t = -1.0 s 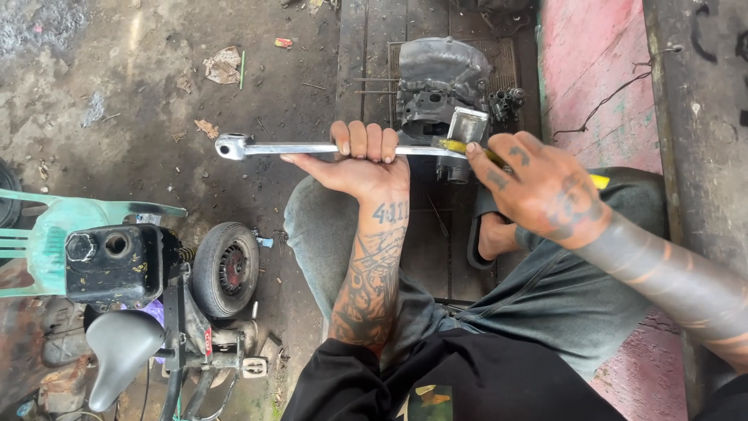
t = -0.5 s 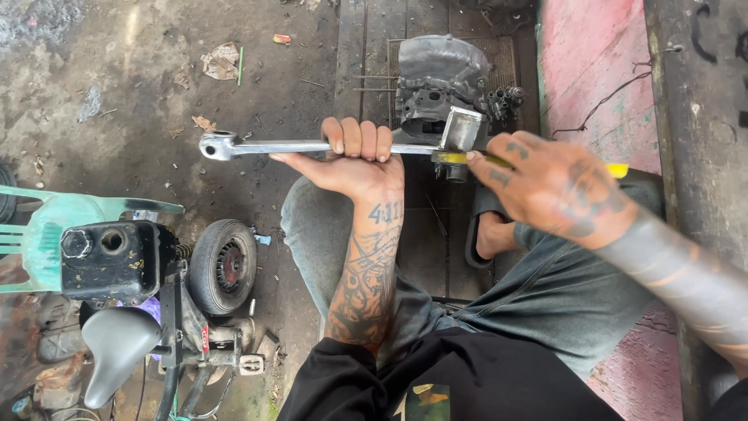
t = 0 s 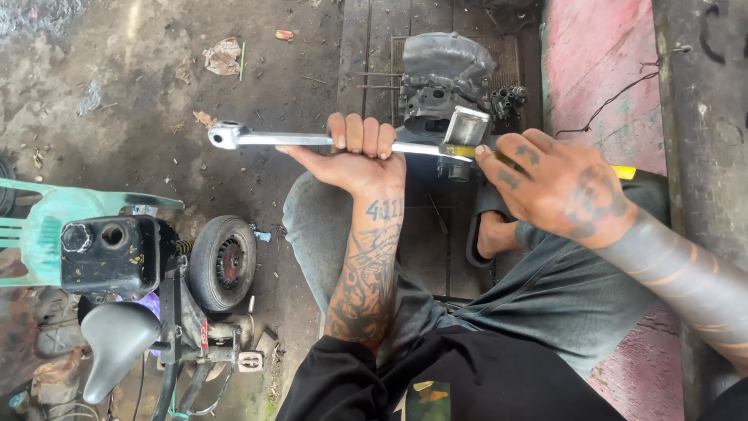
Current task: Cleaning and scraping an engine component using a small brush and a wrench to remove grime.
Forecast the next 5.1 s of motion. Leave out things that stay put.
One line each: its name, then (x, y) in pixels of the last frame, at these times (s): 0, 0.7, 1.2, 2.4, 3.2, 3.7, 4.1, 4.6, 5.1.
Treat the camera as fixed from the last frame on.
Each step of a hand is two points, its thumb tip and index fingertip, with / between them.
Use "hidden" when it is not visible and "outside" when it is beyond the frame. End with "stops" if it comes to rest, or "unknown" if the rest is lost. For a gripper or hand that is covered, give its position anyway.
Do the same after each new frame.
chrome kick-start lever: (348, 143) (360, 143) (362, 143) (335, 138) (368, 126) (406, 124) (413, 132) (350, 126) (347, 128)
small yellow brush: (538, 161) (531, 162) (537, 158) (563, 107) (549, 116) (527, 132) (520, 141) (555, 117) (525, 152)
left hand: (283, 152)/(345, 151) (294, 148)/(351, 149) (295, 148)/(354, 151) (271, 145)/(337, 149) (316, 100)/(365, 126) (379, 83)/(406, 122) (391, 84)/(411, 127) (297, 107)/(344, 129) (293, 116)/(342, 136)
right hand: (493, 167)/(482, 152) (499, 163)/(478, 147) (516, 189)/(497, 179) (497, 124)/(493, 120) (503, 142)/(487, 148) (504, 164)/(501, 177) (499, 196)/(515, 203) (505, 141)/(489, 138) (491, 171)/(478, 161)

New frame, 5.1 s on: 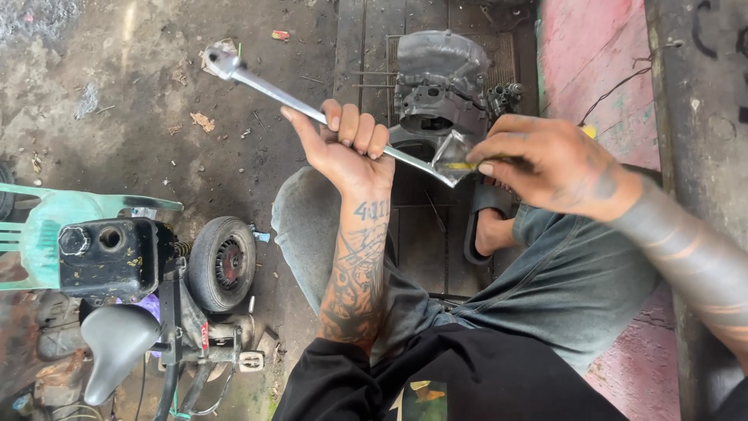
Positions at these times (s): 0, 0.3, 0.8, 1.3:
chrome kick-start lever: (341, 126) (338, 133) (333, 132) (330, 146)
small yellow brush: (520, 149) (545, 115) (547, 107) (531, 132)
left hand: (286, 115)/(335, 134) (278, 125)/(326, 136) (276, 133)/(331, 140) (270, 157)/(330, 155)
right hand: (486, 168)/(473, 158) (511, 119)/(501, 103) (502, 123)/(489, 118) (498, 135)/(495, 120)

